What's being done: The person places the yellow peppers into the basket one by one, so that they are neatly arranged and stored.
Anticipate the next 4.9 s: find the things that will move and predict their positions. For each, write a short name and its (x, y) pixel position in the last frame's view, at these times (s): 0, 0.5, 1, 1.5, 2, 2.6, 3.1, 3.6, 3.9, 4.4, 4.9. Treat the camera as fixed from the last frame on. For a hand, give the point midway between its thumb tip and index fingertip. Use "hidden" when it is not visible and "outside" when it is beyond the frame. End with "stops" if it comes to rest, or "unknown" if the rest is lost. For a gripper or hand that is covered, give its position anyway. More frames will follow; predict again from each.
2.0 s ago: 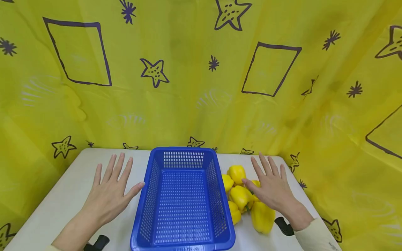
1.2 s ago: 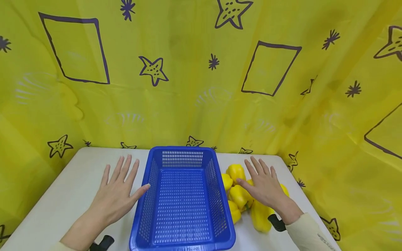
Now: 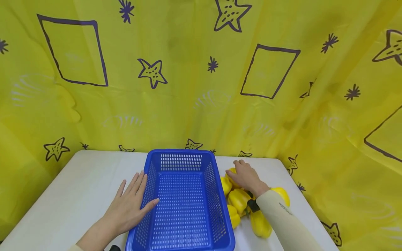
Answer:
yellow bell pepper: (232, 175) (234, 179) (235, 180) (233, 177) (236, 178) (235, 176) (234, 171) (231, 163) (227, 160) (210, 159) (198, 162)
right hand: (234, 168) (231, 173) (233, 174) (235, 171) (237, 174) (236, 172) (235, 167) (232, 160) (228, 157) (211, 156) (199, 159)

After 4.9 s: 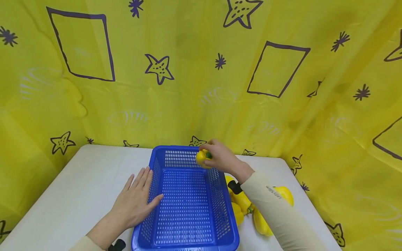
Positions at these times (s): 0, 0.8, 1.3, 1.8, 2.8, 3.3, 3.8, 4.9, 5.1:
yellow bell pepper: (203, 159) (191, 165) (187, 168) stops
right hand: (204, 157) (190, 163) (186, 167) (182, 166) (211, 153) (222, 156) (232, 165) (224, 183) (224, 182)

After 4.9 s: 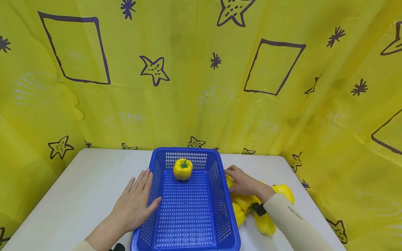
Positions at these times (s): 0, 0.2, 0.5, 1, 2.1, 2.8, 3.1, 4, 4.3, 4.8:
yellow bell pepper: (230, 183) (230, 182) (231, 180) (230, 178) (232, 175) (232, 175) (233, 173) (234, 169) (233, 166) (230, 160)
right hand: (223, 183) (223, 182) (226, 181) (227, 178) (231, 173) (232, 173) (233, 171) (234, 166) (234, 162) (230, 157)

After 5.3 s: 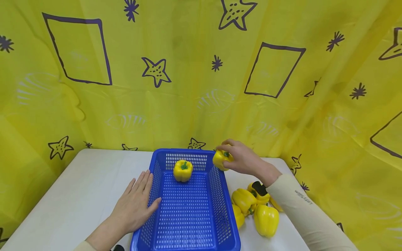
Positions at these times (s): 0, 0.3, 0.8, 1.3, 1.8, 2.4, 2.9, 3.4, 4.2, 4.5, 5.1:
yellow bell pepper: (222, 160) (218, 160) (210, 162) (205, 165) (202, 168) stops
right hand: (223, 156) (218, 156) (211, 158) (206, 162) (202, 165) (200, 168) (200, 168) (201, 168) (213, 162) (220, 163) (232, 171)

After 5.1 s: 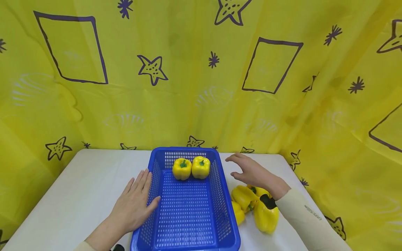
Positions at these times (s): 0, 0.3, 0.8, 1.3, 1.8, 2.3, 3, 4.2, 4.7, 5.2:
yellow bell pepper: (242, 197) (242, 197) (242, 197) (241, 198) (242, 197) (240, 196) (238, 193) (236, 188) (238, 191) (238, 192)
right hand: (231, 169) (238, 174) (246, 186) (246, 196) (244, 199) (244, 196) (238, 188) (237, 186) (237, 188) (237, 190)

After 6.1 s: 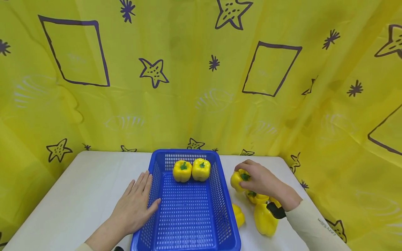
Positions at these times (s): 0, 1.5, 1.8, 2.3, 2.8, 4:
yellow bell pepper: (241, 181) (220, 170) (214, 173) (204, 176) (196, 182) (182, 188)
right hand: (241, 179) (220, 169) (214, 172) (204, 176) (196, 181) (181, 189)

